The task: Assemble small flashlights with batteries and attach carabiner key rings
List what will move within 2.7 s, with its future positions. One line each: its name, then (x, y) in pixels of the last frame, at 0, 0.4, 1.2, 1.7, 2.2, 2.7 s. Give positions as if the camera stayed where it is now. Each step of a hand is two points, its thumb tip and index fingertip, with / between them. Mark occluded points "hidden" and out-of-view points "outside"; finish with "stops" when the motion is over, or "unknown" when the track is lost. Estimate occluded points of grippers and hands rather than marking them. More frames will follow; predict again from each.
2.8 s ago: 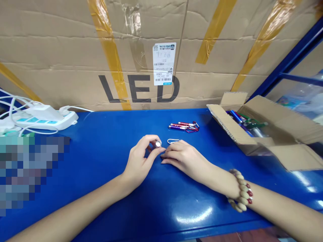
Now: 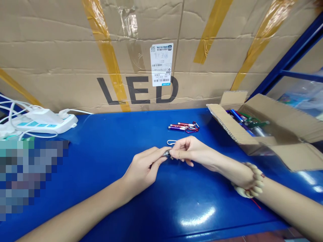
left hand: (164, 157)/(173, 152) (164, 154)/(169, 158) (164, 159)/(167, 161) (163, 156)/(171, 154) stops
right hand: (168, 158)/(171, 158) (174, 154)/(171, 152) (168, 158)/(169, 158) (167, 154)/(174, 157) (175, 154)/(170, 150) (176, 153)/(170, 151)

